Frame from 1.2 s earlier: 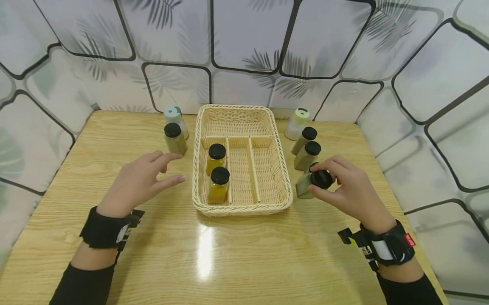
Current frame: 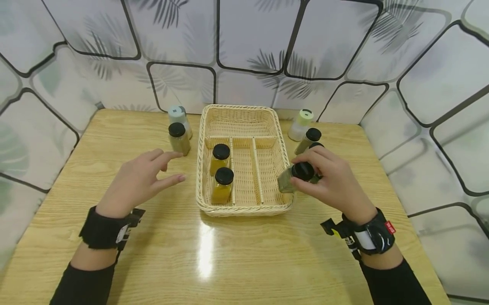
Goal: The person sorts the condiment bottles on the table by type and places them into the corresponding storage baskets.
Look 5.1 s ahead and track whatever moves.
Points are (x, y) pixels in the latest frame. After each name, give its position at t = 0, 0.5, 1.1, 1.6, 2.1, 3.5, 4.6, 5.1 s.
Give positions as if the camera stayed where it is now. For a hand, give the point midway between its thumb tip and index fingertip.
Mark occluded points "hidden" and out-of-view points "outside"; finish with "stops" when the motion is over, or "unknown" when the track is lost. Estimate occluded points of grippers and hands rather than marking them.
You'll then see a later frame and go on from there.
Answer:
green spice jar with black lid: (295, 177) (285, 175) (272, 173) (263, 176) (257, 179) (247, 183) (245, 189) (245, 188)
right hand: (292, 173) (281, 170) (268, 169) (259, 172) (252, 173) (242, 180) (240, 183) (240, 185)

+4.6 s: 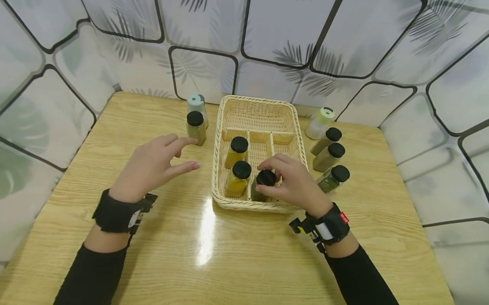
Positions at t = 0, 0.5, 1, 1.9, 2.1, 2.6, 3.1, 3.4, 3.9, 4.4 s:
right hand: (258, 180) (258, 181) (267, 183) (310, 191) (315, 191) (325, 190) (335, 187) (340, 182) (343, 174) (339, 171)

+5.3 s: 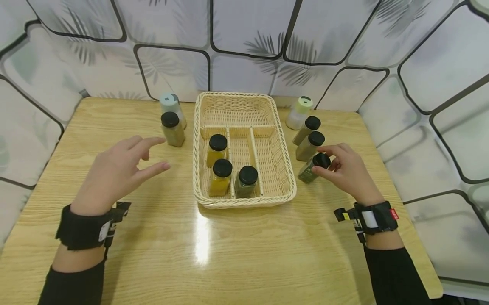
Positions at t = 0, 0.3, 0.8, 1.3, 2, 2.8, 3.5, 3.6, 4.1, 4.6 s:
green spice jar with black lid: (314, 168) (313, 168) (312, 168) (311, 168) (308, 165) (292, 150) (261, 148) (261, 147) (258, 145) (264, 136)
right hand: (315, 160) (313, 160) (311, 160) (310, 161) (308, 158) (299, 139) (271, 135) (269, 135) (262, 135) (254, 135)

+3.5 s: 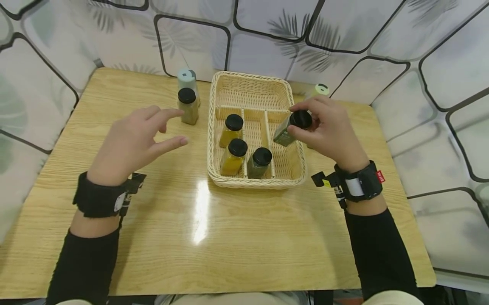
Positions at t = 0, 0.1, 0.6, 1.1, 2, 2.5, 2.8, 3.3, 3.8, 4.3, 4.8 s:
green spice jar with black lid: (293, 128) (291, 128) (286, 127) (280, 124) (270, 129) (263, 127) (262, 128) (263, 131) (259, 134) (258, 136) (259, 138)
right hand: (290, 121) (288, 120) (281, 120) (273, 119) (261, 123) (256, 122) (255, 124) (255, 126) (250, 129) (249, 132) (250, 135)

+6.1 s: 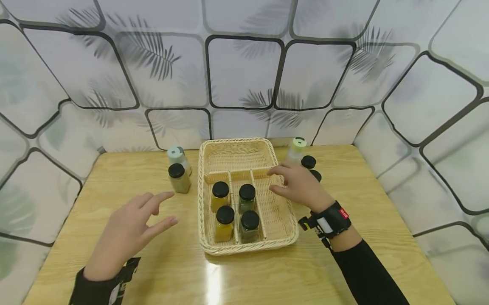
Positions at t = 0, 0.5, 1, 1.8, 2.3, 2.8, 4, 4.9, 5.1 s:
brown spice jar with black lid: (316, 175) (316, 175) (309, 185) (309, 185) (307, 188) (307, 187) (304, 190) (293, 197) (288, 201)
right hand: (269, 182) (310, 175) (310, 177) (306, 177) (305, 180) (305, 179) (301, 181) (291, 188) (285, 191)

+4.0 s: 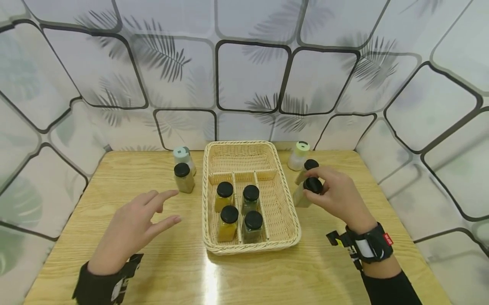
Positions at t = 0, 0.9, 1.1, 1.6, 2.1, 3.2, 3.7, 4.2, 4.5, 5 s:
brown spice jar with black lid: (307, 192) (296, 200) (290, 204) (284, 208) (278, 211) (278, 215) stops
right hand: (304, 183) (294, 189) (289, 192) (283, 197) (277, 202) (275, 207) stops

